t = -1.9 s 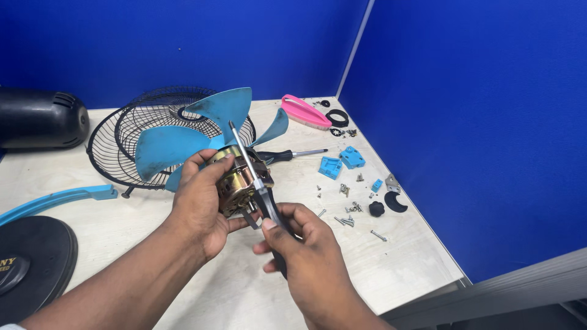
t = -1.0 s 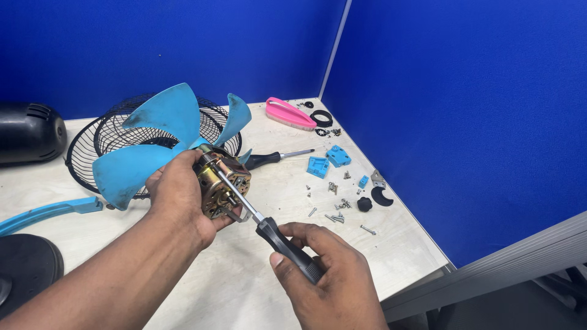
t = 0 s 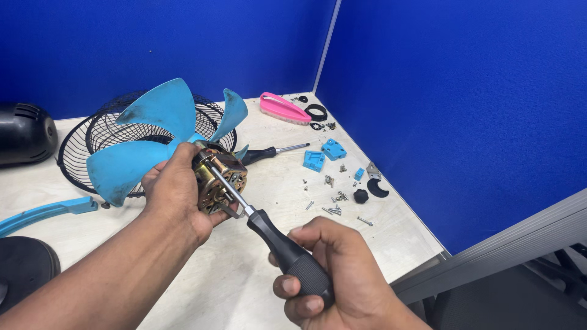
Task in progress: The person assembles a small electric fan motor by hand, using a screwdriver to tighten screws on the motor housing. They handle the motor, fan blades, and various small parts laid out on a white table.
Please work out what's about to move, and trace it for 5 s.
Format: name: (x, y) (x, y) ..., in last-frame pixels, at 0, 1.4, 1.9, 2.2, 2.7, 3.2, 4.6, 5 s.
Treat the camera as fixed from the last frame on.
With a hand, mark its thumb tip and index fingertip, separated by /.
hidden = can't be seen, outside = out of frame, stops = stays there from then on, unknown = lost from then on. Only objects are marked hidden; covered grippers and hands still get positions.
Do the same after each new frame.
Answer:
fan motor with blue blades: (204, 161) (205, 160) (202, 161) (201, 164) (206, 165) (210, 169) (209, 185) (210, 178)
large black-handled screwdriver: (261, 224) (277, 213) (275, 208) (275, 212) (272, 223) (269, 233) (269, 198) (268, 188)
left hand: (196, 149)/(196, 157) (206, 147)/(202, 155) (197, 150)/(198, 159) (198, 152)/(203, 158) (201, 154)/(220, 161) (207, 160)/(219, 162) (162, 196)/(163, 198) (171, 181)/(187, 195)
right hand: (295, 233)/(285, 242) (295, 245)/(310, 232) (286, 228)/(301, 216) (280, 243)/(285, 222) (275, 248)/(276, 227) (273, 255)/(271, 239) (262, 205)/(255, 212) (264, 202)/(257, 211)

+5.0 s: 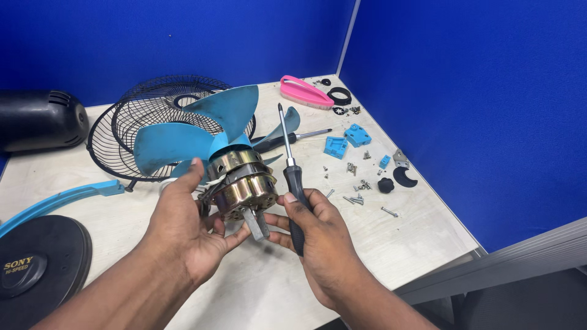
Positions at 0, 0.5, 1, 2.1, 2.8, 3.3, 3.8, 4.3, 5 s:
fan motor with blue blades: (233, 165) (244, 182) (245, 186) (256, 184) (256, 184) (256, 184) (256, 184) (256, 184) (255, 190)
large black-handled screwdriver: (293, 178) (325, 202) (343, 236) (305, 239) stops
long silver bolt: (389, 212) (389, 212) (389, 212) (349, 196) (322, 211) (282, 222) (221, 241) (244, 261) (278, 234)
left hand: (195, 169)/(211, 182) (256, 181)/(249, 194) (258, 191)/(235, 202) (297, 225)/(304, 231) (300, 195)/(307, 215) (257, 200)/(277, 220) (217, 233)/(228, 251) (198, 263)/(198, 260) (257, 233)/(255, 218)
right hand: (288, 192)/(281, 200) (307, 226)/(316, 233) (332, 264)/(352, 258) (353, 209)/(352, 202) (328, 207)/(329, 211) (291, 218)/(291, 222) (235, 234)/(237, 237) (252, 252)/(256, 256) (284, 247)/(282, 243)

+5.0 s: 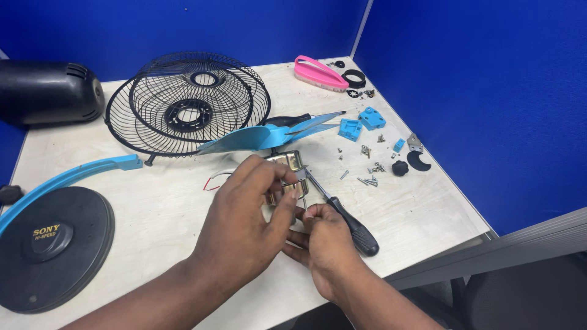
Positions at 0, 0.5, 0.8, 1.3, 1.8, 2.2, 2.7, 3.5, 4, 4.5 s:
fan motor with blue blades: (279, 162) (272, 163) (267, 169) (254, 143) (260, 141) (264, 139) (265, 138) (268, 144) (268, 145) (271, 150)
long silver bolt: (304, 204) (312, 192) (306, 196) (271, 194) (299, 170) (283, 152) (278, 156) (274, 158) (277, 160) (280, 161)
left hand: (290, 200)/(287, 186) (235, 190)/(228, 174) (243, 204)/(226, 194) (255, 143)/(217, 133) (242, 126)/(274, 141) (256, 125)/(276, 140) (247, 130)/(285, 140) (252, 136)/(265, 141) (255, 137)/(262, 145) (268, 141)/(265, 149)
right hand: (308, 219)/(305, 215) (310, 201)/(307, 201) (305, 203)/(298, 204) (273, 199)/(266, 205) (301, 181)/(300, 176) (290, 160)/(291, 158) (280, 163)/(289, 163) (274, 169)/(284, 151) (284, 168)/(278, 159) (285, 170)/(289, 165)

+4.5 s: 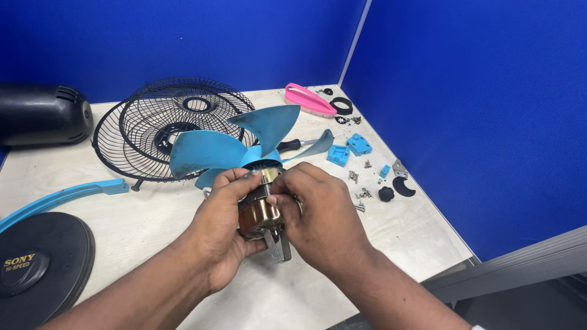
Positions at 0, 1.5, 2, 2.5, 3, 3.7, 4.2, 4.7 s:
fan motor with blue blades: (260, 177) (267, 197) (273, 192) stops
long silver bolt: (268, 191) (273, 215) (273, 211) (273, 213) (272, 208) (274, 210) stops
left hand: (257, 171)/(254, 177) (248, 217)/(248, 209) (266, 195)/(269, 197) (273, 198)/(266, 206) (265, 194)/(253, 190) (267, 196)/(246, 191) (253, 192)/(247, 188) (252, 223)/(286, 192)
right hand: (273, 198)/(276, 194) (278, 227)/(284, 217) (280, 221)/(283, 217) (279, 221)/(281, 213) (281, 218)/(282, 214) stops

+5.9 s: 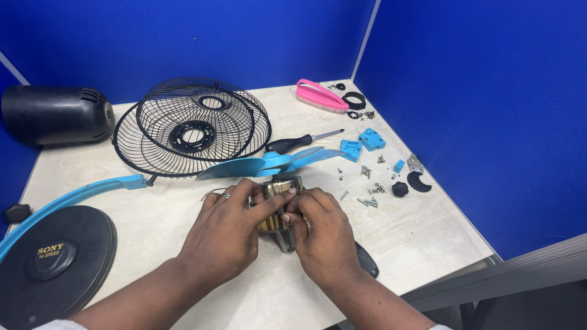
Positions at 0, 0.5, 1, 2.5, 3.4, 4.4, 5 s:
fan motor with blue blades: (276, 187) (276, 188) (279, 189) (281, 185) (288, 187) (298, 177) (277, 137)
large black-handled screwdriver: (363, 257) (363, 257) (335, 228) (325, 278) (316, 230) (330, 213) (317, 171)
long silver bolt: hidden (281, 209) (282, 208) (285, 204) (285, 202) (292, 192) hidden
left hand: (246, 227)/(285, 194) (241, 232)/(277, 201) (278, 224)/(279, 199) (281, 222)/(271, 198) (286, 207)/(283, 197) (294, 197)/(283, 183) (296, 170)/(273, 138)
right hand: (286, 215)/(292, 212) (285, 216)/(291, 212) (335, 251)/(351, 230) (326, 304)/(332, 301) (295, 247)/(298, 237) (309, 229)/(309, 221) (306, 192)/(302, 188)

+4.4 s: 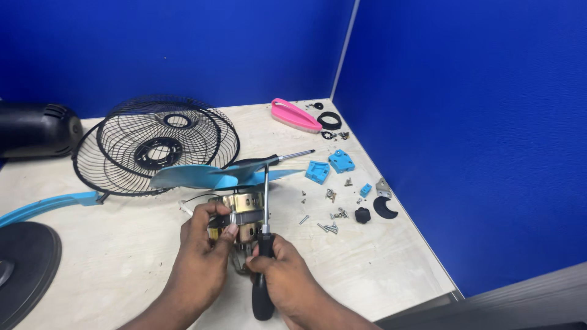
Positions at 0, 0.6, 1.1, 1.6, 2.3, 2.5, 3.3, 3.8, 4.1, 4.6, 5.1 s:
fan motor with blue blades: (240, 202) (213, 162) (223, 159) (226, 155) (225, 153) (227, 152) (225, 150) stops
large black-handled screwdriver: (266, 242) (243, 200) (256, 196) (259, 232) (265, 226) (265, 225) (257, 217) (263, 210) (256, 208) (266, 215) (246, 215)
left hand: (233, 224)/(225, 207) (227, 197)/(212, 162) (227, 189)/(226, 154) (237, 183)/(229, 150) (236, 179)/(226, 148) (236, 179)/(228, 147) (239, 177)/(228, 146) (235, 173)/(223, 143) (237, 174)/(223, 143) (238, 178)/(225, 147) (232, 174)/(220, 143)
right hand: (248, 257)/(250, 249) (240, 220)/(237, 215) (251, 205)/(247, 206) (268, 275)/(279, 230) (274, 263)/(283, 230) (273, 259)/(289, 233) (283, 254)/(288, 233) (303, 228)/(307, 228) (279, 242)/(292, 223) (295, 268)/(311, 235) (283, 246)/(301, 239)

